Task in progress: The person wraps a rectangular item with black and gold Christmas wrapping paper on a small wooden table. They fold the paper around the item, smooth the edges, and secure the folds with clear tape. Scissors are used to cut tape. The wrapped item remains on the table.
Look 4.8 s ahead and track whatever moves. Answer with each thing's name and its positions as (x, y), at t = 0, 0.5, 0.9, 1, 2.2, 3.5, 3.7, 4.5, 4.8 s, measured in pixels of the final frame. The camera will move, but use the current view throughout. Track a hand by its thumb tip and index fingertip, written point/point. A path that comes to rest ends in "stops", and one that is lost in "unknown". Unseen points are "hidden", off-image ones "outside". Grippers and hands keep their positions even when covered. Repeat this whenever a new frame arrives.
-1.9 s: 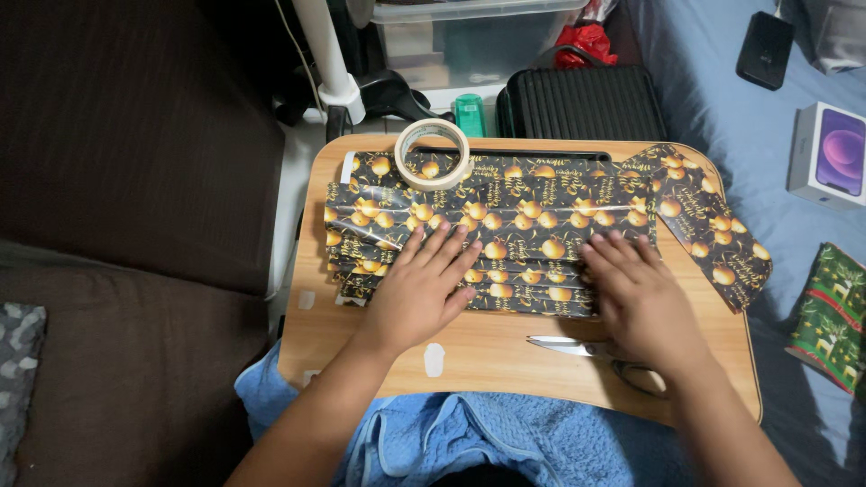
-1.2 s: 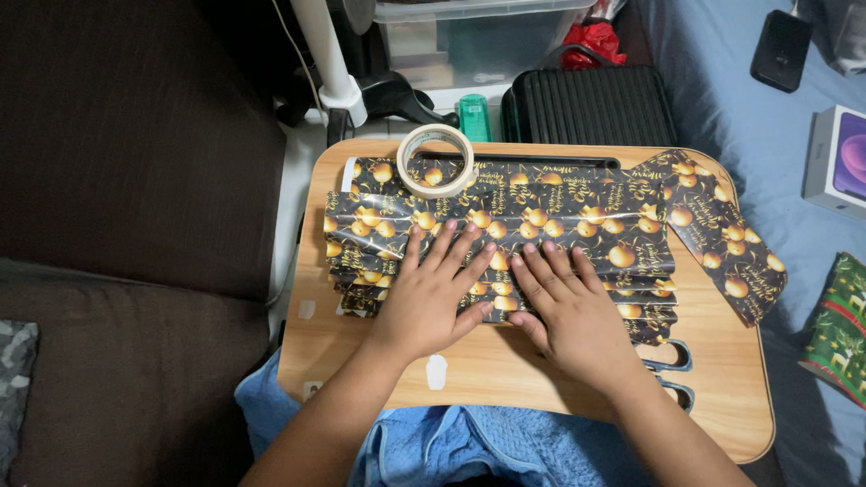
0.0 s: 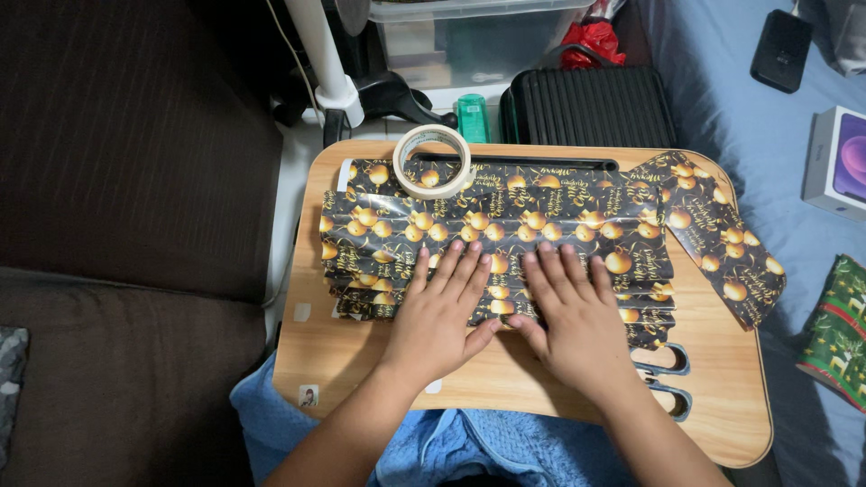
right hand: (512, 316)/(532, 254) (611, 301)/(647, 253) (669, 265)/(668, 267) (657, 262)/(656, 267) (653, 266)/(651, 272) (504, 322)/(532, 262) stops

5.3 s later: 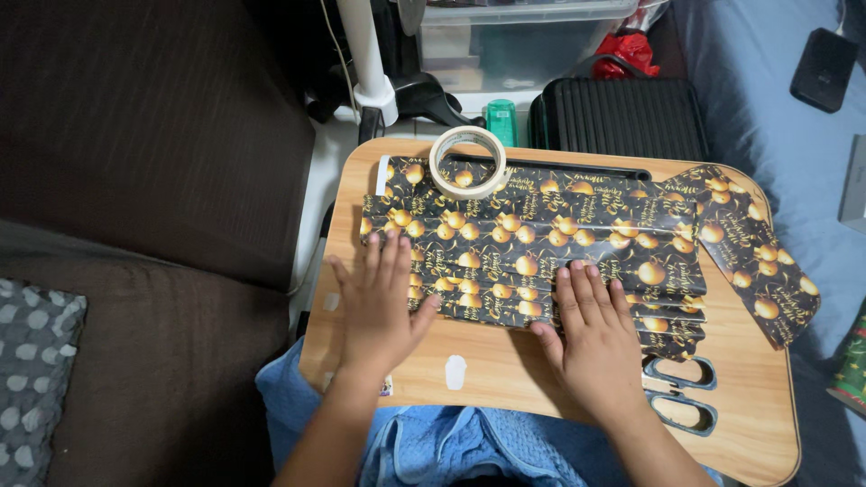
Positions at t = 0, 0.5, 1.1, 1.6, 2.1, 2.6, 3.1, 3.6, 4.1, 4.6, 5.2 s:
left hand: (437, 297)/(404, 241) (426, 292)/(395, 239) (430, 284)/(399, 235) (579, 322)/(566, 259) (439, 293)/(414, 243) (438, 295)/(411, 246) (435, 300)/(407, 251) (435, 301)/(408, 251) (478, 316)/(473, 262) (461, 308)/(454, 259) (536, 310)/(536, 262)

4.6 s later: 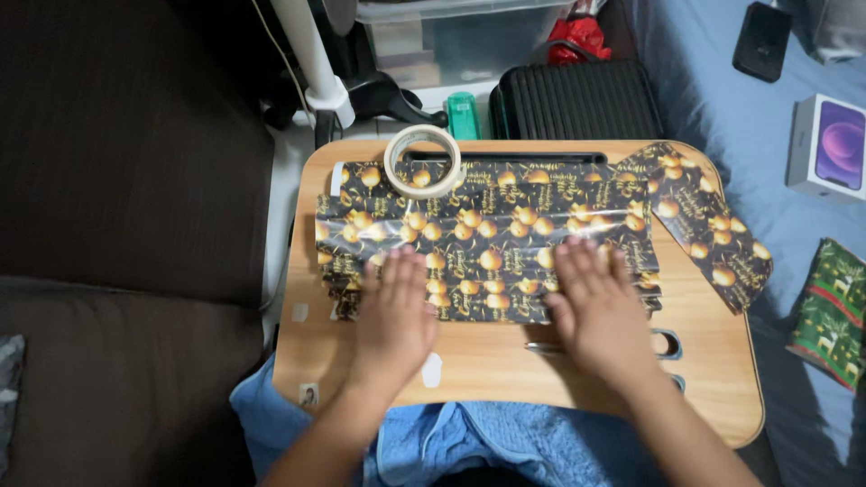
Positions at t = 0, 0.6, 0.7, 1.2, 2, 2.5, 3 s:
black and gold pleated wrapping paper: (484, 242) (486, 252) (481, 252) (491, 265) (493, 275) stops
roll of tape: (422, 161) (422, 161) (422, 161) (422, 161) (524, 258) (522, 274) (473, 306)
left hand: (426, 306)/(415, 258) (497, 301)/(494, 254) (470, 302)/(470, 259) (421, 236)/(417, 196) (510, 322)/(502, 288) (528, 353)/(521, 339) (481, 304)/(470, 297)
right hand: (552, 294)/(565, 245) (502, 300)/(503, 256) (516, 300)/(513, 260) (561, 336)/(578, 287) (534, 303)/(525, 288) (529, 325)/(521, 309) (615, 368)/(607, 353)

